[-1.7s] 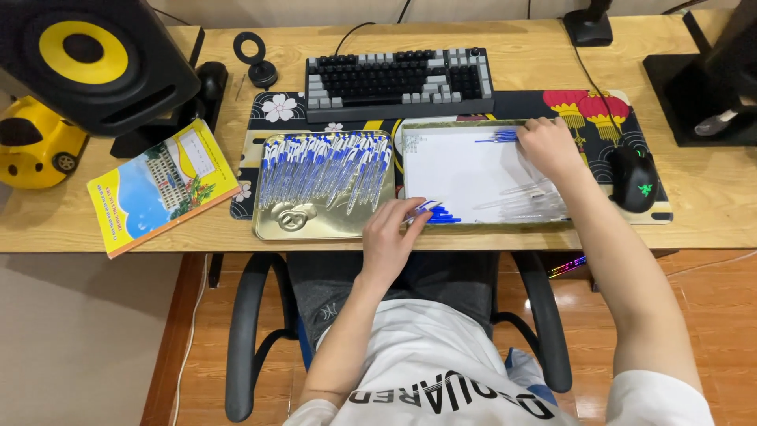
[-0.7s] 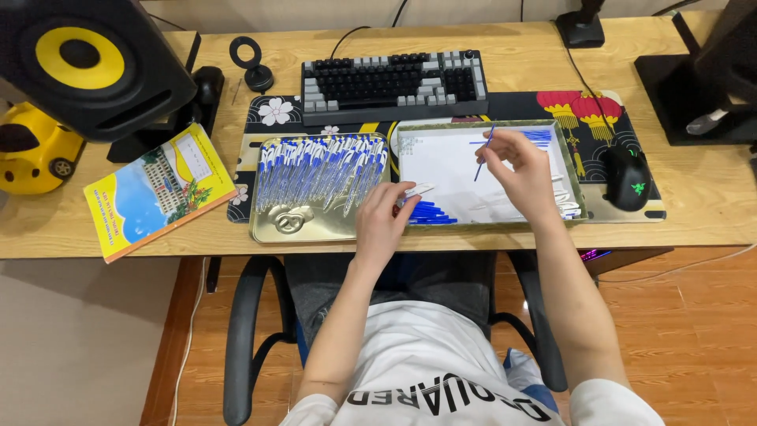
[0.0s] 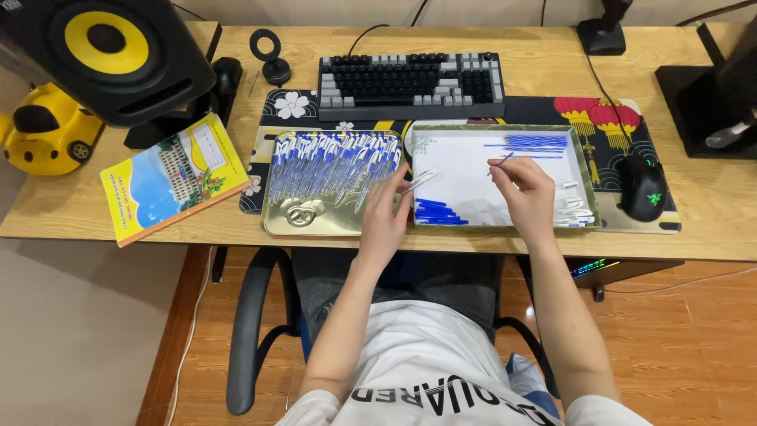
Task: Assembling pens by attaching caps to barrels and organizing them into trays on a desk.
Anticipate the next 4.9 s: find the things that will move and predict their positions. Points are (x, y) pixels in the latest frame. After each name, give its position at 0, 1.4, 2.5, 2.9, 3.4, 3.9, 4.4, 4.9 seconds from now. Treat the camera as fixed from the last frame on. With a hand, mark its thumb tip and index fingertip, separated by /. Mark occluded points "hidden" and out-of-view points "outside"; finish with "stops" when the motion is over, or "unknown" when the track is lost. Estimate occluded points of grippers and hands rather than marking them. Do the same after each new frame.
clear pen barrel with white clip: (416, 182) (415, 195) (417, 192) (418, 194) (421, 195) (424, 197) stops
thin blue ink refill: (500, 163) (413, 197) hidden hidden hidden hidden hidden hidden
left hand: (410, 196)/(408, 166) (415, 204)/(402, 169) (414, 204)/(409, 176) (416, 205)/(411, 178) (418, 206)/(413, 178) (420, 207)/(413, 178) stops
right hand: (495, 170)/(490, 162) (435, 204)/(430, 195) (445, 187)/(441, 174) (476, 167)/(479, 155) (480, 166)/(479, 155) (478, 171)/(477, 161) (480, 174)/(483, 164) (474, 179)/(475, 170)

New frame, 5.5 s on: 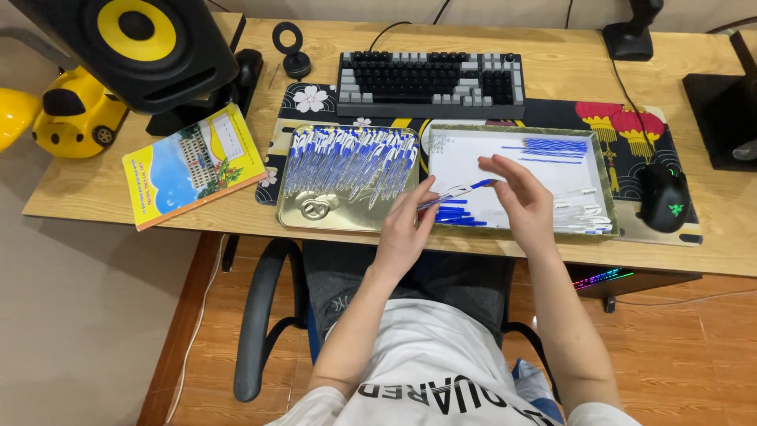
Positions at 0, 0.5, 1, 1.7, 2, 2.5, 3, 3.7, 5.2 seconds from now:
clear pen barrel with white clip: (447, 195) (458, 205) (453, 199) (462, 204) (466, 215) (469, 211) (452, 195) (447, 195) hidden
blue pen cap: (481, 183) (478, 189) (475, 195) (485, 201) (488, 204) (492, 208) (470, 189) (468, 186) hidden
left hand: (436, 206)/(434, 178) (447, 214)/(459, 193) (437, 208)/(444, 197) (444, 214)/(453, 202) (455, 220)/(464, 202) (450, 219)/(460, 206) (437, 206)/(441, 189) (434, 204)/(435, 185) (374, 174)/(376, 170)
right hand: (495, 184)/(495, 156) (479, 196)/(489, 148) (519, 180)/(516, 153) (513, 191)/(511, 149) (491, 198)/(492, 154) (502, 194)/(501, 153) (510, 187)/(497, 161) (506, 180)/(486, 195) (543, 193)/(540, 187)

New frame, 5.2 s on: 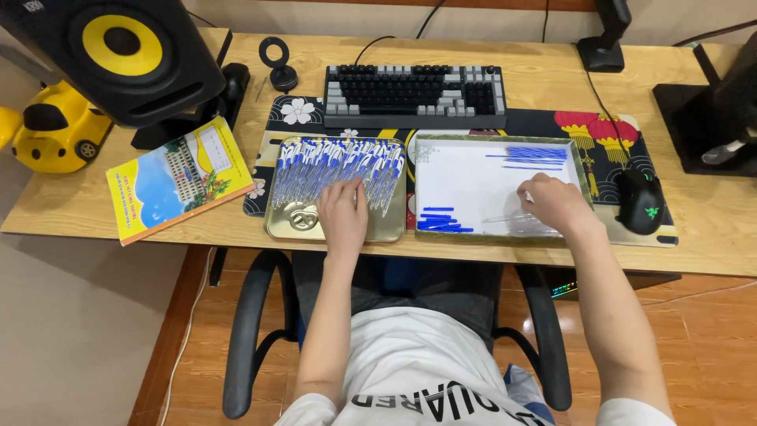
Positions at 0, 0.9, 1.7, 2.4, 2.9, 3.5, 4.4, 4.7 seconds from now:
clear pen barrel with white clip: hidden (500, 178) (392, 203) (398, 202) (435, 224) (433, 226) (443, 220) (445, 211)
left hand: (361, 186)/(362, 181) (391, 198)/(397, 191) (397, 210)/(395, 205) (403, 209)/(399, 200) (442, 233)/(443, 227) (441, 235)/(443, 230) (441, 231)/(441, 210) (433, 227)/(435, 214)
right hand: (525, 201)/(522, 195) (506, 187)/(507, 180) (440, 165)/(432, 154) (446, 168)/(448, 163) (449, 229)/(446, 221) (450, 232)/(448, 224) (459, 216)/(456, 206) (480, 191)/(473, 172)

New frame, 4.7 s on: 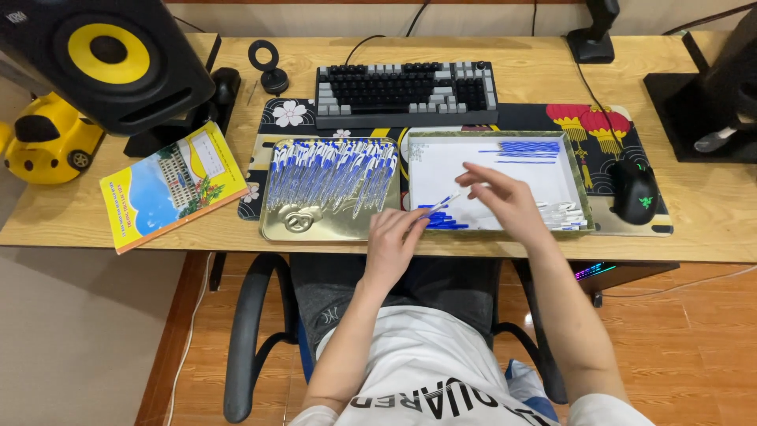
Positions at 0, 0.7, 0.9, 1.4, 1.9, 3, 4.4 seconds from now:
clear pen barrel with white clip: (439, 206) (425, 199) (422, 197) (430, 200) (430, 202) (419, 199) (417, 201)
black computer mouse: (634, 191) (634, 191) (634, 191) (624, 186) (616, 190) (621, 196) (621, 196)
left hand: (428, 223)/(429, 210) (416, 217)/(417, 205) (415, 218)/(414, 204) (420, 223)/(422, 210) (421, 223)/(422, 210) (412, 216)/(414, 208) (405, 215)/(406, 201)
right hand: (473, 184)/(465, 166) (530, 155)/(534, 150) (605, 155)/(608, 151) (612, 191)/(627, 168) (605, 195)/(617, 173) (526, 159)/(529, 158) (438, 196)/(431, 189)

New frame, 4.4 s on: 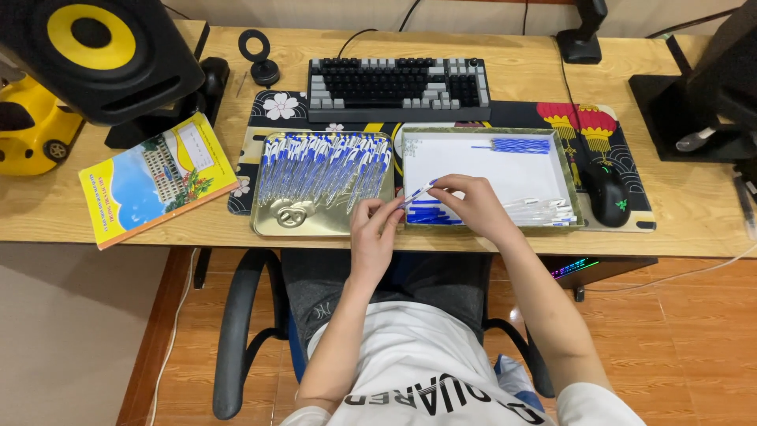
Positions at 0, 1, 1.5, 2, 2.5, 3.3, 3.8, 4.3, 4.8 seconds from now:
clear pen barrel with white clip: (413, 198) (420, 201) (427, 201) (427, 201) (423, 198) (429, 198) (421, 185) (432, 202) (433, 196)
blue pen cap: hidden (447, 184) (461, 178) (456, 181) (446, 185) (447, 192) (437, 175) (459, 195) (456, 190)
left hand: (401, 212)/(402, 198) (409, 217)/(410, 206) (412, 218)/(413, 206) (413, 219)/(414, 207) (404, 216)/(407, 202) (405, 213)/(419, 195) (399, 201)/(408, 188) (418, 209)/(409, 179) (422, 205)/(416, 182)
right hand: (434, 194)/(427, 186) (445, 191)/(440, 178) (464, 180)/(468, 166) (451, 185)/(454, 171) (452, 196)/(446, 174) (449, 230)/(454, 194) (415, 264)/(404, 253) (443, 230)/(450, 191) (442, 239)/(456, 194)

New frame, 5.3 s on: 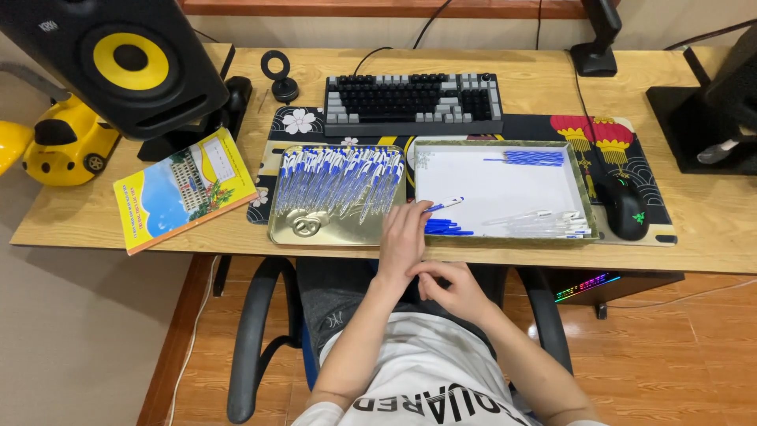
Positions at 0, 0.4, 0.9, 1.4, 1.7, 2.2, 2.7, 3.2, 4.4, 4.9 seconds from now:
clear pen barrel with white clip: (440, 206) (441, 208) (450, 208) (445, 209) (453, 214) (456, 212) (441, 201) hidden hidden hidden
blue pen cap: (458, 200) (466, 200) (471, 202) (467, 203) (471, 206) (477, 209) (460, 191) hidden hidden hidden
left hand: (430, 213)/(432, 203) (429, 216)/(421, 191) (441, 215)/(439, 193) (433, 218)/(439, 205) (442, 218)/(434, 187) (444, 218)/(444, 201) (427, 211)/(428, 202) (307, 170)/(302, 167) (392, 212)/(395, 208) (414, 198)/(426, 199)
right hand: (422, 275)/(406, 274) (456, 244)/(473, 199) (462, 243)/(468, 208) (449, 252)/(455, 210) (457, 243)/(479, 199) (461, 243)/(477, 206) (429, 282)/(413, 279) (433, 278)/(417, 273) (514, 212)/(517, 210) (435, 213)/(422, 209)

